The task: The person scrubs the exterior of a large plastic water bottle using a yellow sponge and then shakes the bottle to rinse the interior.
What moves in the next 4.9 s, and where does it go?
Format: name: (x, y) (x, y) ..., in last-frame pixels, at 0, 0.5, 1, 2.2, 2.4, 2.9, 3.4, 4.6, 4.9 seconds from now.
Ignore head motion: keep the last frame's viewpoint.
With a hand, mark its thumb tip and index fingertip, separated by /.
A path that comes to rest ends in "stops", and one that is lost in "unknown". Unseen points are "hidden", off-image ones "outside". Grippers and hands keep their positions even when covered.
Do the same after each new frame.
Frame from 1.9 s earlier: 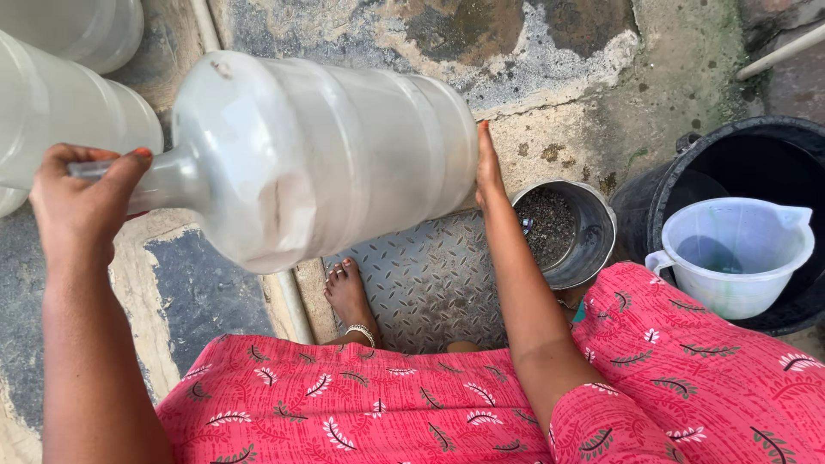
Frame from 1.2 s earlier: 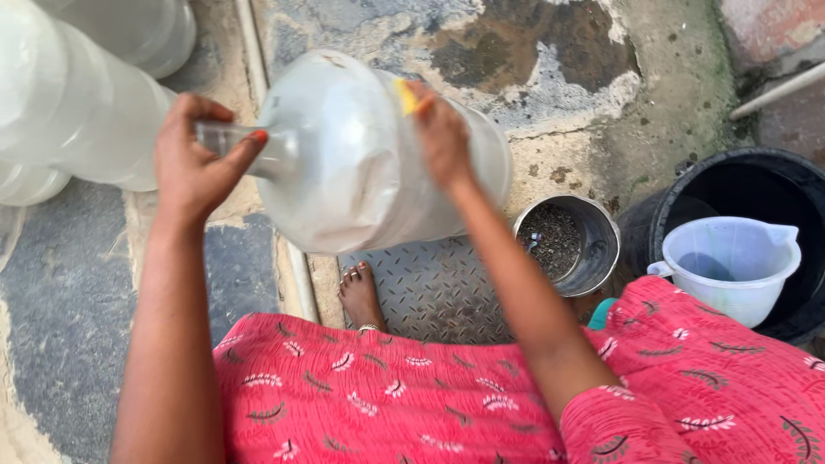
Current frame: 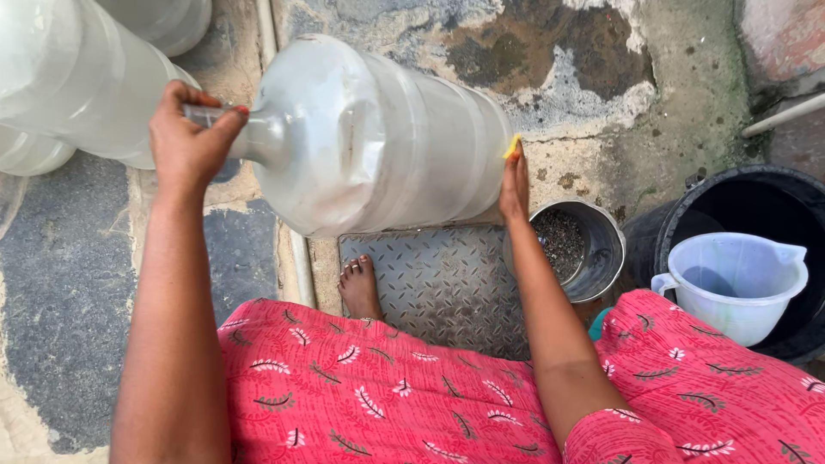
large clear plastic water bottle: (371, 139) (373, 130) (376, 127) (381, 129) (383, 134) (400, 127) (387, 119) (363, 127) (348, 141)
yellow sponge: (513, 147) (424, 130) (408, 102) (420, 94) (404, 121) (453, 89) (390, 154) (510, 135) (451, 108)
left hand: (240, 116)/(211, 108) (234, 110)/(205, 108) (232, 104)/(201, 103) (240, 104)/(206, 105) (244, 110)/(208, 112) (277, 106)/(249, 75) (246, 99)/(225, 99) (214, 118)/(193, 119) (205, 148)/(189, 150)
right hand: (512, 151)/(514, 131) (408, 179)/(429, 119) (394, 161)/(408, 99) (418, 139)/(425, 90) (400, 177)/(412, 115) (471, 113)/(457, 81) (362, 221)/(391, 145) (527, 125)/(521, 120) (428, 146)/(443, 105)

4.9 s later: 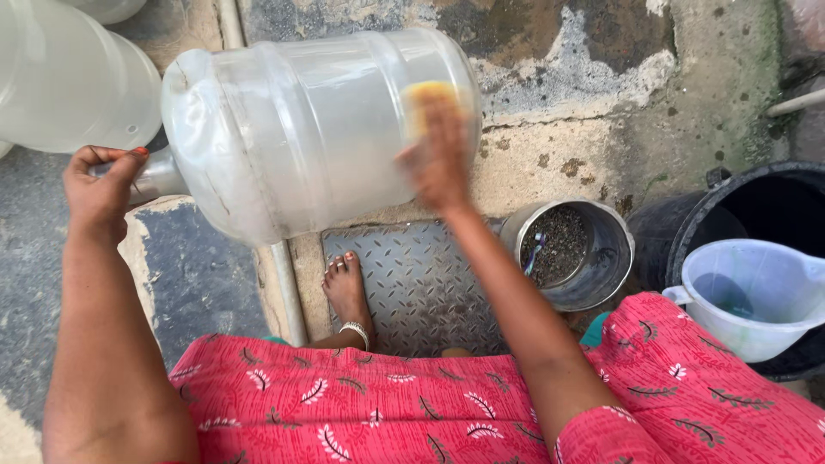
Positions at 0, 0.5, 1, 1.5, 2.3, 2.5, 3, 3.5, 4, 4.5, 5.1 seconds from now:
large clear plastic water bottle: (316, 134) (326, 138) (296, 142) (284, 117) (257, 124) (245, 140) (257, 146) (262, 138) (276, 154) (365, 142) (345, 180)
yellow sponge: (429, 103) (475, 72) (439, 143) (419, 146) (410, 168) (399, 82) (388, 183) (375, 159) (368, 167) (460, 167) (474, 233)
left hand: (143, 152)/(124, 156) (177, 178)/(163, 180) (263, 90)/(222, 68) (391, 100)/(377, 66) (372, 98)/(358, 66) (357, 98)/(351, 76) (343, 80)/(362, 86) (347, 89)/(353, 71) (236, 117)/(175, 84) (345, 203)/(291, 160) (312, 228)/(278, 207)
right hand: (402, 150)/(421, 98) (457, 85)/(474, 74) (411, 146)/(433, 143) (437, 172)/(420, 145) (449, 161)/(405, 153) (443, 84)/(400, 80) (383, 226)/(375, 180) (339, 214)/(344, 160) (341, 219)/(354, 155) (393, 202)/(438, 149) (471, 248)/(487, 236)

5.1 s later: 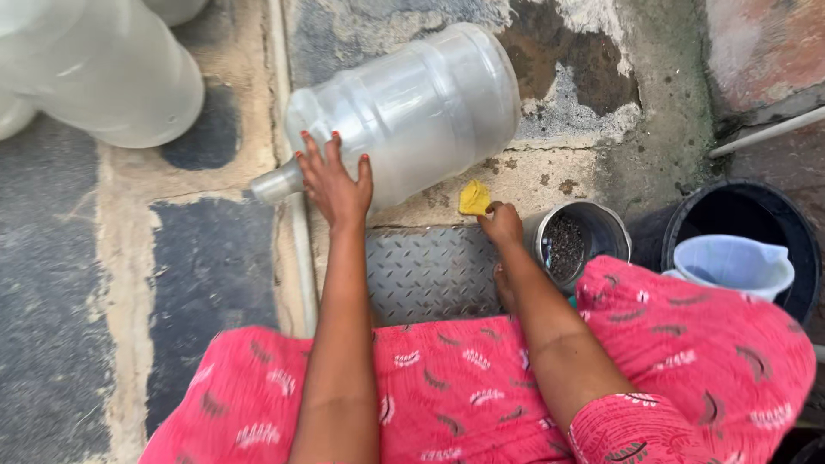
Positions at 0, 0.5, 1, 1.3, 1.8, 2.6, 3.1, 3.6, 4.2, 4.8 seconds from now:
large clear plastic water bottle: (400, 119) (401, 82) (403, 97) (406, 92) (408, 91) (402, 96) (397, 111) (412, 102) (417, 101) (410, 100)
yellow sponge: (474, 198) (469, 186) (529, 81) (403, 104) (479, 34) (523, 75) (487, 54) (463, 99) (421, 144) (533, 89)
left hand: (362, 159)/(335, 137) (356, 122)/(333, 113) (363, 115)/(310, 93) (360, 124)/(324, 99) (354, 127)/(333, 101) (319, 133)/(276, 124) (322, 102)/(299, 89) (321, 102)/(306, 88) (323, 97)/(315, 81) (325, 123)/(292, 110)
right hand: (472, 210)/(484, 202) (482, 181)/(472, 174) (523, 88)/(535, 87) (393, 116)/(413, 77) (460, 39)/(482, 16) (527, 75)/(518, 75) (467, 56)/(496, 43) (445, 117)/(461, 75) (400, 180)/(411, 132) (510, 72)/(523, 93)

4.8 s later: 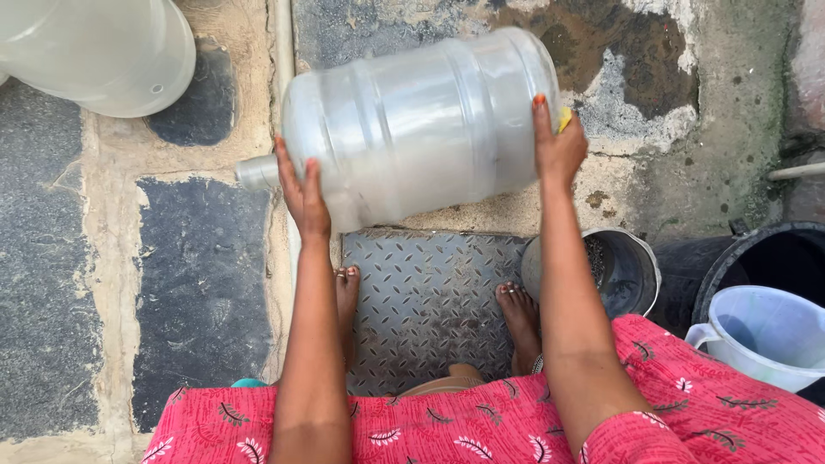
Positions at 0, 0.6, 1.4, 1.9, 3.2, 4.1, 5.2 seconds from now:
large clear plastic water bottle: (415, 129) (431, 137) (438, 135) (420, 112) (424, 123) (425, 146) (435, 148)
yellow sponge: (565, 120) (369, 166) (434, 160) (562, 131) (391, 156) (571, 114) (420, 159)
left hand: (312, 158)/(279, 136) (329, 124)/(299, 105) (332, 118)/(302, 99) (305, 157)/(281, 139) (334, 124)/(286, 106) (350, 147)/(290, 122) (353, 126)/(303, 103)
right hand: (537, 101)/(552, 119) (352, 225)/(363, 162) (396, 205)/(424, 153) (549, 120)/(546, 124) (366, 214)/(389, 155) (550, 98)/(565, 121) (385, 209)/(414, 159)

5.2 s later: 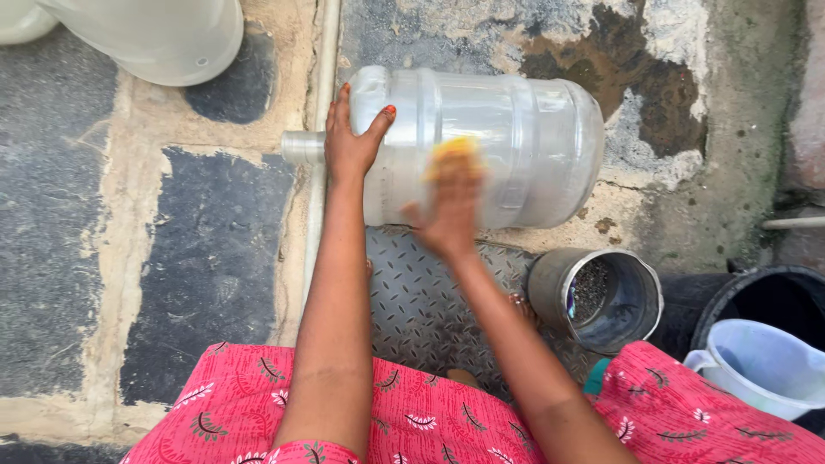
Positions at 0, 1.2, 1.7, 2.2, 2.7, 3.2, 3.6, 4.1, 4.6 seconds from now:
large clear plastic water bottle: (467, 150) (447, 140) (450, 133) (456, 133) (453, 126) (448, 143) (449, 142) (450, 139) (439, 113)
yellow sponge: (455, 157) (512, 111) (554, 138) (409, 165) (591, 154) (512, 116) (491, 152) (372, 190) (573, 149)
left hand: (392, 115)/(343, 86) (365, 117)/(311, 92) (369, 110)/(320, 85) (370, 107)/(321, 82) (323, 140)/(308, 118) (360, 112)/(319, 83) (364, 103)/(325, 78) (365, 100)/(324, 75) (326, 115)/(308, 94)
right hand: (413, 201)/(450, 156) (452, 150)/(510, 113) (493, 162)/(541, 130) (385, 209)/(410, 165) (560, 149)/(584, 150) (456, 154)/(511, 120) (447, 189)/(489, 154) (357, 235)/(378, 192) (560, 146)/(579, 138)

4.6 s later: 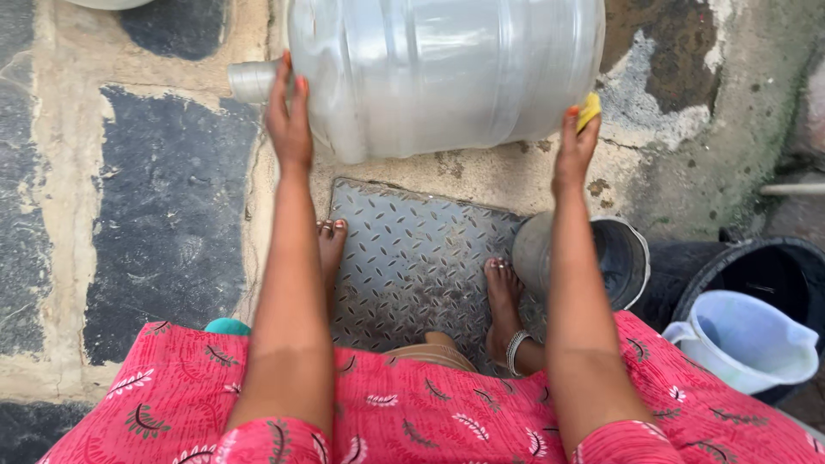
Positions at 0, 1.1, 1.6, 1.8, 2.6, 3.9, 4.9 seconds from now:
large clear plastic water bottle: (438, 67) (425, 90) (421, 85) (419, 92) (528, 30) (519, 317) (457, 176)
yellow sponge: (588, 111) (456, 118) (549, 185) stops
left hand: (305, 72)/(284, 45) (320, 50)/(271, 34) (247, 76)/(217, 96) (217, 103)/(220, 130) outside unknown
right hand: (575, 109)/(595, 98) (422, 161)/(447, 114) (598, 121)/(589, 137) (577, 82)/(585, 79) outside (683, 216)/(619, 165) (699, 175)/(616, 134)

